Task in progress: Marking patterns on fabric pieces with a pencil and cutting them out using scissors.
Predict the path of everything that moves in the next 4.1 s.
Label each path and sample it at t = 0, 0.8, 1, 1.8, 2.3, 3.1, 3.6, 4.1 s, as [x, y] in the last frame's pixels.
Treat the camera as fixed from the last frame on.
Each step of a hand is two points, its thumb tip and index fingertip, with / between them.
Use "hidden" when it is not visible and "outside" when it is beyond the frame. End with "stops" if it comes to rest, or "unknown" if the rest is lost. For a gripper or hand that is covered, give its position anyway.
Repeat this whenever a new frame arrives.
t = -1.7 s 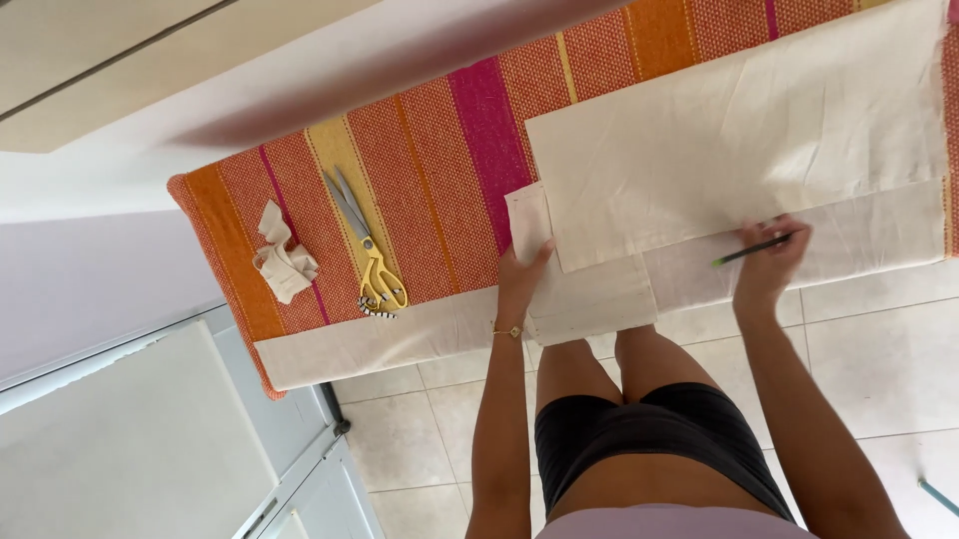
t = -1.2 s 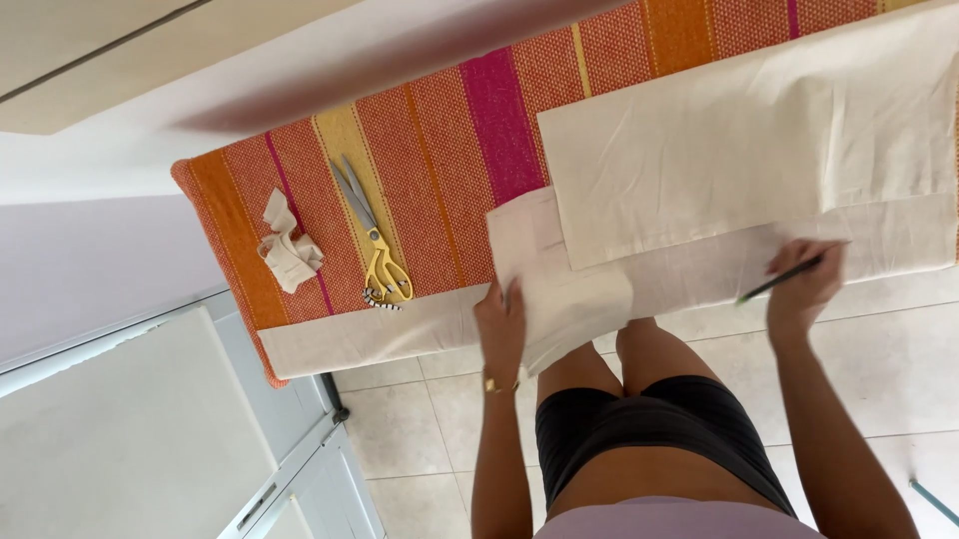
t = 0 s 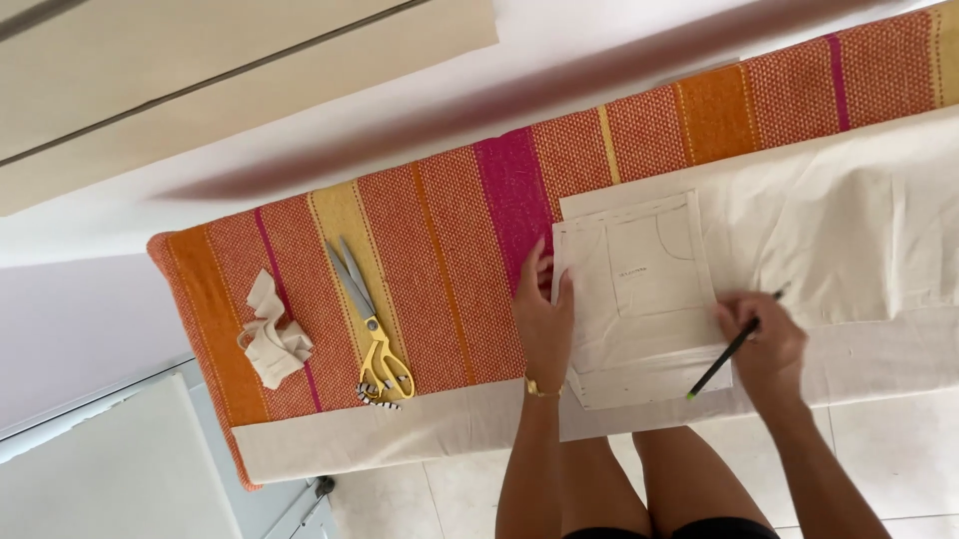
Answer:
black pencil with green end: [736, 344] [924, 186] [902, 220] [683, 256] [682, 251] [691, 295] [699, 331] [702, 330]
cream fabric pattern piece: [641, 299] [648, 292] [638, 294] [602, 275] stops
large folded cream fabric: [794, 232] [808, 219] [773, 229] stops
left hand: [567, 270]/[543, 242] [564, 204]/[539, 191] [553, 237]/[529, 218] [537, 244]/[519, 221] [534, 247]/[517, 225] [543, 292]/[498, 262] [555, 320]/[504, 292] [555, 319]/[507, 292]
right hand: [722, 309]/[742, 330] [927, 146]/[953, 110] [901, 184]/[939, 142] [657, 222]/[684, 239] [654, 218]/[684, 235] [666, 270]/[697, 278] [676, 299]/[702, 321] [676, 299]/[706, 321]

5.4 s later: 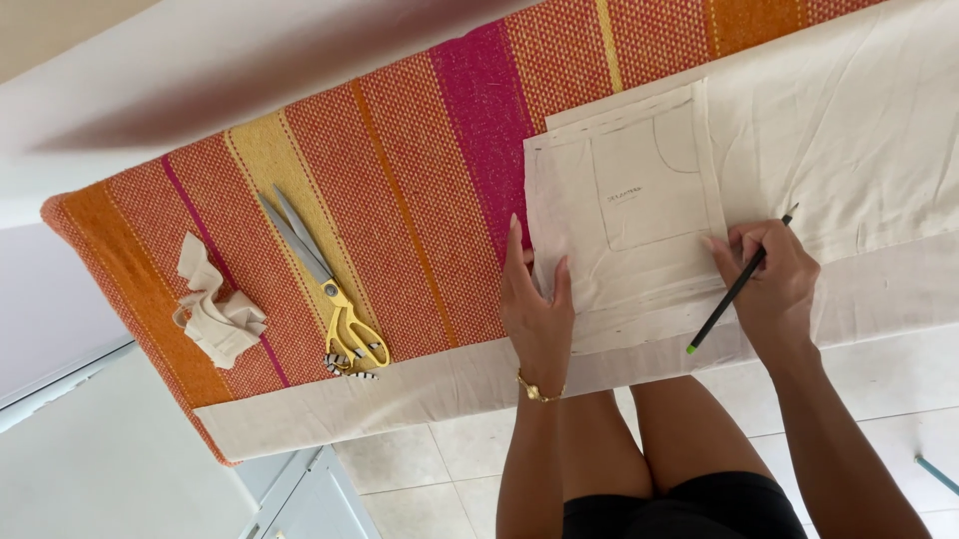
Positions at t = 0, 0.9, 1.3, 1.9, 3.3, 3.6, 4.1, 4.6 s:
black pencil with green end: [742, 280] [638, 246] [628, 244] [463, 280] hidden hidden hidden hidden
cream fabric pattern piece: [632, 222] [644, 240] [628, 234] [628, 241] hidden hidden hidden hidden
bunch of cream fabric scraps: [217, 311] [217, 311] [217, 311] [214, 306] outside outside outside hidden
left hand: [565, 255]/[513, 227] [571, 213]/[559, 176] [562, 193]/[545, 151] [222, 331]/[179, 332] outside outside outside unknown
right hand: [708, 243]/[749, 266] [609, 217]/[626, 174] [609, 207]/[629, 161] [476, 242]/[416, 241] outside outside outside unknown

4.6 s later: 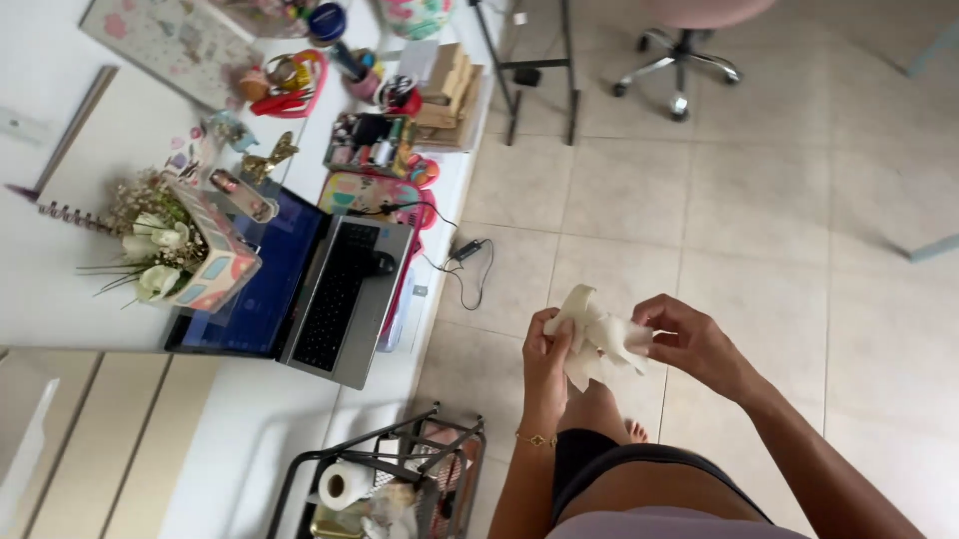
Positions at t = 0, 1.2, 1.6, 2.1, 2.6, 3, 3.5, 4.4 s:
bunch of cream fabric scraps: [596, 340] outside hidden hidden hidden hidden hidden hidden
orange pen with blue cap: hidden hidden hidden hidden hidden outside [525, 49] outside
left hand: [571, 321]/[570, 314] outside outside outside outside outside [551, 41]/[560, 43] unknown
right hand: [639, 350]/[642, 331] outside outside outside outside outside [531, 43]/[524, 53] outside

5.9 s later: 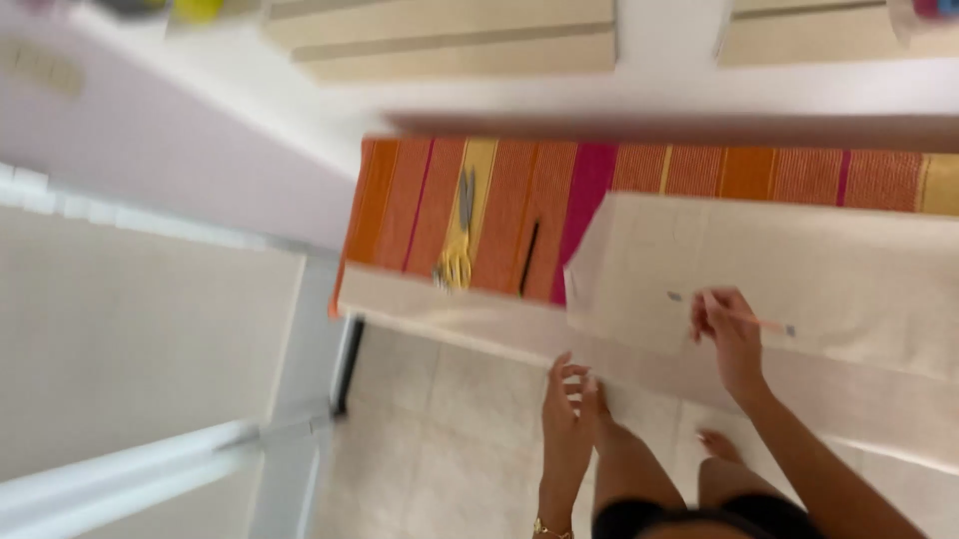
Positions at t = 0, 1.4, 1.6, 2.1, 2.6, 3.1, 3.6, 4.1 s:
cream fabric pattern piece: [637, 273] [678, 265] [666, 262] [654, 245] [657, 240] [660, 230] [667, 243] [673, 254]
orange pen with blue cap: [733, 313] [796, 281] [758, 269] [738, 248] [740, 232] [755, 225] [767, 281] [774, 302]
left hand: [582, 377]/[561, 352] [609, 249]/[612, 248] [620, 249]/[615, 232] [616, 249]/[604, 228] [622, 236]/[611, 216] [618, 215]/[611, 190] [623, 256]/[606, 231] [626, 269]/[608, 241]
right hand: [708, 296]/[698, 304] [759, 262]/[774, 279] [741, 260]/[748, 262] [707, 243]/[729, 248] [704, 231]/[727, 233] [715, 221]/[740, 227] [723, 279]/[754, 280] [739, 288]/[764, 299]

